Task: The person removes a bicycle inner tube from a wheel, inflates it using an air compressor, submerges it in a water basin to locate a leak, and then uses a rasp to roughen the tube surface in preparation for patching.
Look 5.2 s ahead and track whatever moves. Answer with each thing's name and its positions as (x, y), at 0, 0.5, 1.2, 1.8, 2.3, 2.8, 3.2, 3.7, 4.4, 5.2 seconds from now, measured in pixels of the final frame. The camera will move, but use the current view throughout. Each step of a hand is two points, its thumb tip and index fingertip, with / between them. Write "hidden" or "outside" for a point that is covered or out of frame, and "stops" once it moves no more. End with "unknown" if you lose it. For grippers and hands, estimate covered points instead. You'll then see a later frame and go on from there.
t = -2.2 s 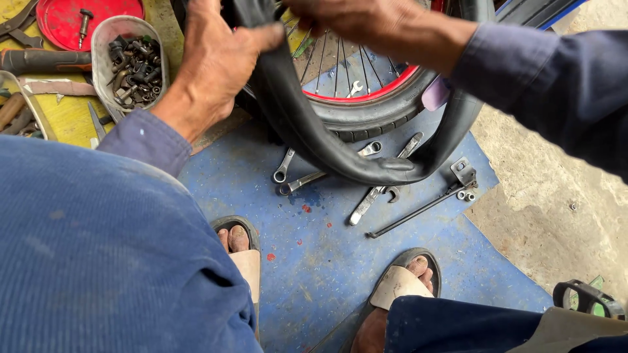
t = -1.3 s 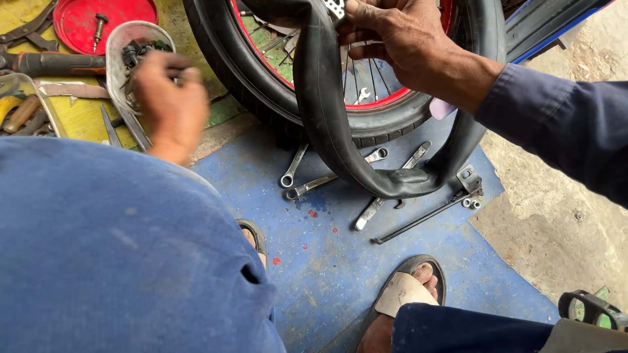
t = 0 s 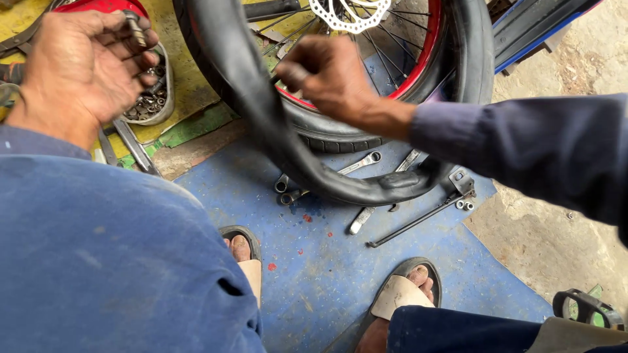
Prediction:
black rubber inner tube: (299, 165) (292, 174) (294, 175) (293, 177) (292, 178) (293, 178) (292, 179) (291, 177) stops
small metal valve core tool: (136, 31) (251, 68) (256, 89) (283, 64) (279, 88) (271, 91) (268, 95) (265, 96) (266, 95) (260, 97)
left hand: (117, 9)/(133, 20) (253, 70)/(248, 65) (259, 69)/(257, 79) (262, 84)/(259, 71) (261, 104)/(258, 94) (261, 105)/(260, 95) (261, 106)/(258, 96) (261, 105)/(261, 94) (260, 103)/(258, 93) (261, 108)/(254, 78)
right hand: (281, 67)/(282, 70) (261, 104)/(266, 91) (260, 81)/(255, 61) (283, 69)/(283, 60) (287, 83)/(281, 82) (280, 85)/(278, 84) (279, 88)/(276, 88) (277, 94)/(271, 87) (275, 96)/(272, 88) (264, 86)/(273, 95)

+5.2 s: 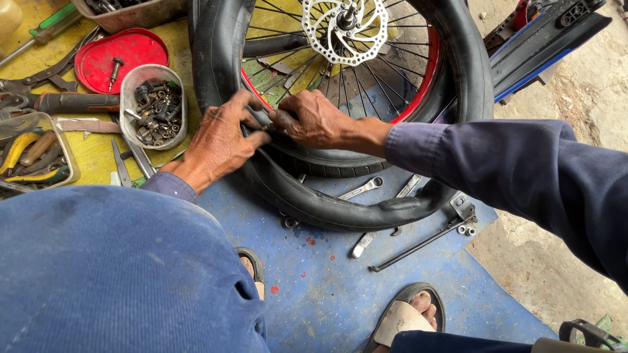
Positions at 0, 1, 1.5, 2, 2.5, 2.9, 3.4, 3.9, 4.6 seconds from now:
left hand: (269, 136)/(264, 109) (277, 131)/(273, 117) (273, 130)/(269, 121) (271, 132)/(271, 118) (273, 133)/(269, 120) (272, 135)/(269, 118) (265, 137)/(261, 125) (263, 137)/(256, 131) (265, 137)/(259, 120)
right hand: (273, 116)/(281, 124) (273, 112)/(295, 122) (275, 118)/(290, 123) (274, 115)/(294, 130) (276, 109)/(298, 135) (276, 116)/(299, 137) (280, 129)/(284, 117) (274, 114)/(292, 134) (154, 66)/(168, 47)

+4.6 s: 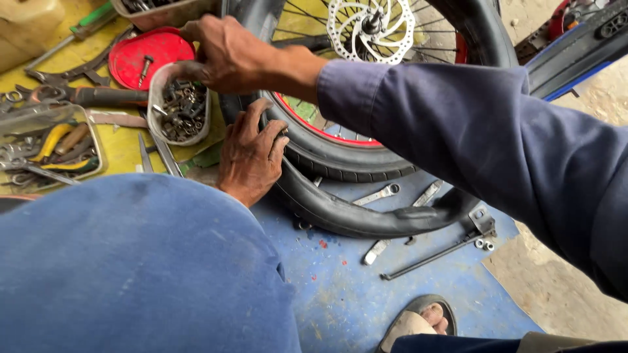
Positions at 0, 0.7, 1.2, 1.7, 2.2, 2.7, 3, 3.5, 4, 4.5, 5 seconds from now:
black rubber inner tube: (314, 206) (309, 106) hidden hidden hidden hidden hidden hidden hidden hidden outside
left hand: (284, 138)/(280, 123) outside unknown
right hand: (184, 66)/(198, 47) (367, 122)/(343, 139) unknown

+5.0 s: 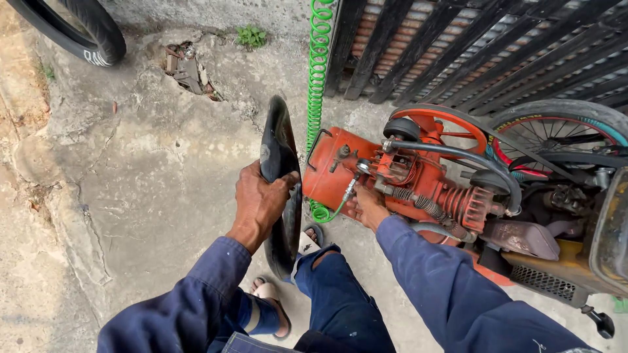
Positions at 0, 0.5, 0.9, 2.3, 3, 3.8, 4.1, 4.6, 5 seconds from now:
black rubber inner tube: (282, 186) (275, 140) (260, 109) outside outside outside outside outside outside
green coiled air hose: (317, 88) (317, 88) (317, 88) outside outside outside outside outside outside
left hand: (293, 175)/(280, 173) (292, 130)/(284, 128) (271, 115)/(270, 111) outside outside outside outside outside outside
right hand: (356, 183)/(354, 188) (356, 168)/(357, 178) (350, 162)/(363, 178) outside unknown

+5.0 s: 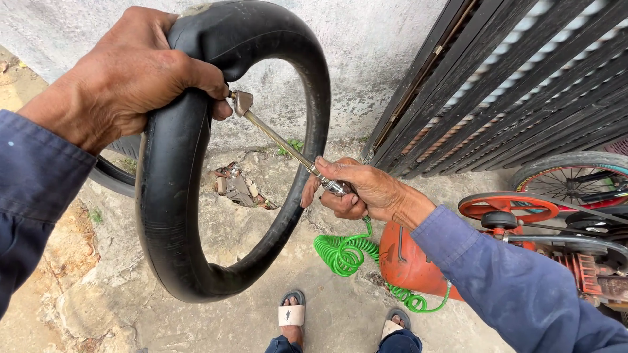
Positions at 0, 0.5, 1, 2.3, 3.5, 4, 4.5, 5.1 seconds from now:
black rubber inner tube: (177, 157) (167, 159) (172, 162) (180, 172) (236, 194) (225, 240) (342, 227) (422, 255)
green coiled air hose: (343, 253) (337, 260) (327, 257) (337, 259) hidden hidden (405, 155) (405, 155)
metal air chuck: (285, 144) (271, 149) (264, 156) (282, 169) hidden hidden hidden hidden
left hand: (218, 85)/(217, 59) (201, 96)/(202, 73) (199, 103)/(196, 79) (216, 126)/(216, 106) (258, 199)/(238, 169) (238, 266)/(202, 233) (347, 276)/(324, 227) (443, 289)/(409, 244)
right hand: (320, 159)/(307, 205) (306, 167)/(294, 208) (296, 174)/(282, 214) (310, 182)/(302, 222) unknown

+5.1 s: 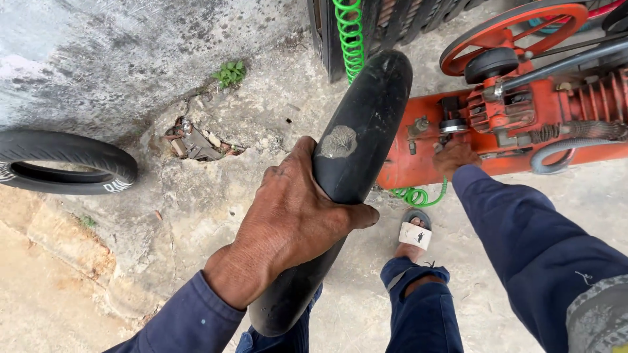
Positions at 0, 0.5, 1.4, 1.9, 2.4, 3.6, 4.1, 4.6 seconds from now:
black rubber inner tube: (334, 176) (354, 185) hidden hidden hidden hidden hidden hidden
left hand: (368, 221)/(319, 164) (385, 228)/(336, 176) unknown
right hand: (432, 148)/(445, 152) (432, 129)/(419, 130) unknown

